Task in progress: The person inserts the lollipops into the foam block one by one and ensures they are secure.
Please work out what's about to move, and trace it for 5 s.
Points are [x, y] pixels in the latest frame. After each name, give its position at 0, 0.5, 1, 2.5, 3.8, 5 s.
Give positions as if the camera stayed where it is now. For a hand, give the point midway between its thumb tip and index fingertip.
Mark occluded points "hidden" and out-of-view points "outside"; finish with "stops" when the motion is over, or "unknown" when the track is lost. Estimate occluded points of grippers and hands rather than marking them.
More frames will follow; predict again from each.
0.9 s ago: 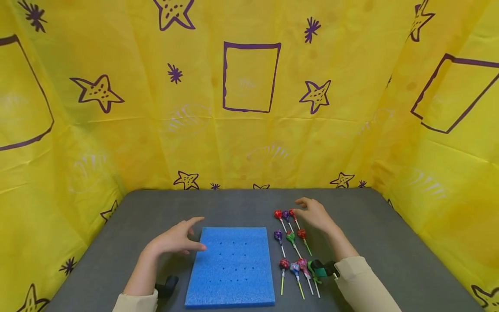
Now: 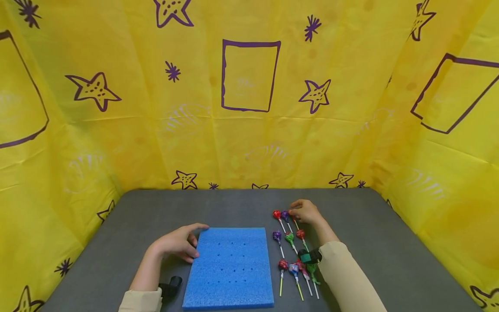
red lollipop: [292, 213] [292, 214] [292, 212] [283, 194] [254, 199] [229, 214]
right hand: [288, 211] [288, 213] [288, 213] [279, 195] [249, 201] [224, 217]

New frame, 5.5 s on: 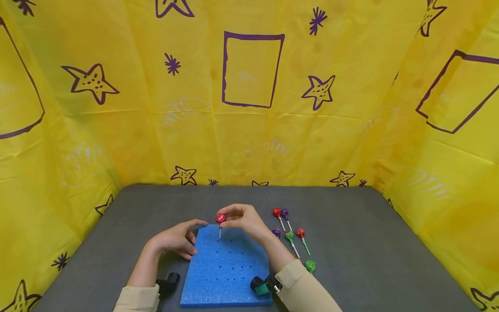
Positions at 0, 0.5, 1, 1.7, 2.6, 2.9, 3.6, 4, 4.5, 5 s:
red lollipop: [221, 218] [218, 223] [218, 223] [218, 228] [219, 228] [219, 227] stops
right hand: [216, 222] [214, 225] [214, 226] [212, 231] [212, 229] [213, 228] [216, 224] [219, 221] [233, 207] [253, 197]

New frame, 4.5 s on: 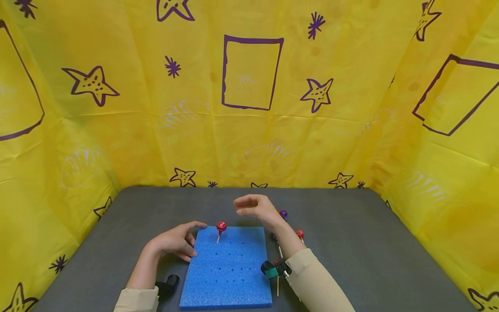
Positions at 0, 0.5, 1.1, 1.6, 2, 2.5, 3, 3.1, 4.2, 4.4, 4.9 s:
right hand: [233, 209] [252, 199] [273, 196] [279, 201] [280, 207] [279, 214] [279, 217] [280, 217] [280, 216] [280, 215] [281, 208]

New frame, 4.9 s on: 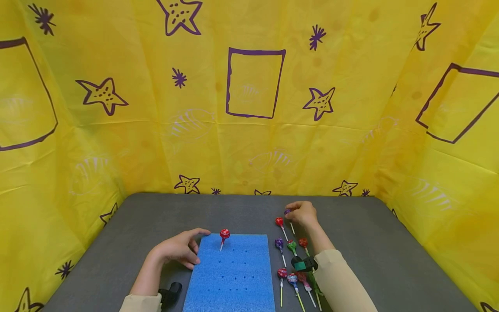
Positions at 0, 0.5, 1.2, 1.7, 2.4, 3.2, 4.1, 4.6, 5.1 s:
purple lollipop: [288, 212] [287, 204] [277, 199] [265, 203] [249, 214] [238, 226] [236, 233] stops
right hand: [284, 214] [283, 206] [272, 201] [260, 204] [243, 217] [232, 229] [230, 237] [228, 239] [228, 241]

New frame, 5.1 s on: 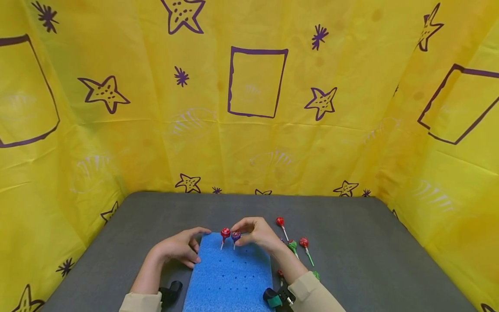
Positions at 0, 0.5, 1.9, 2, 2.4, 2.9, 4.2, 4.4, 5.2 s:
right hand: [229, 240] [229, 238] [256, 214] [260, 211] [278, 207] [280, 215] [275, 222] stops

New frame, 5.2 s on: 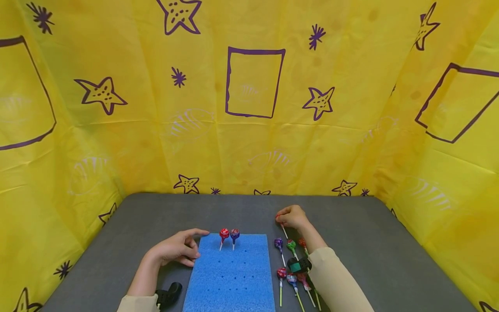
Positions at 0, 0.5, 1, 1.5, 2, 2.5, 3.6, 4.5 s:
red lollipop: [279, 219] [279, 214] [275, 208] [267, 204] [261, 203] [255, 206] [247, 222] [245, 231]
right hand: [274, 221] [274, 215] [271, 208] [262, 205] [256, 203] [250, 206] [241, 223] [241, 233]

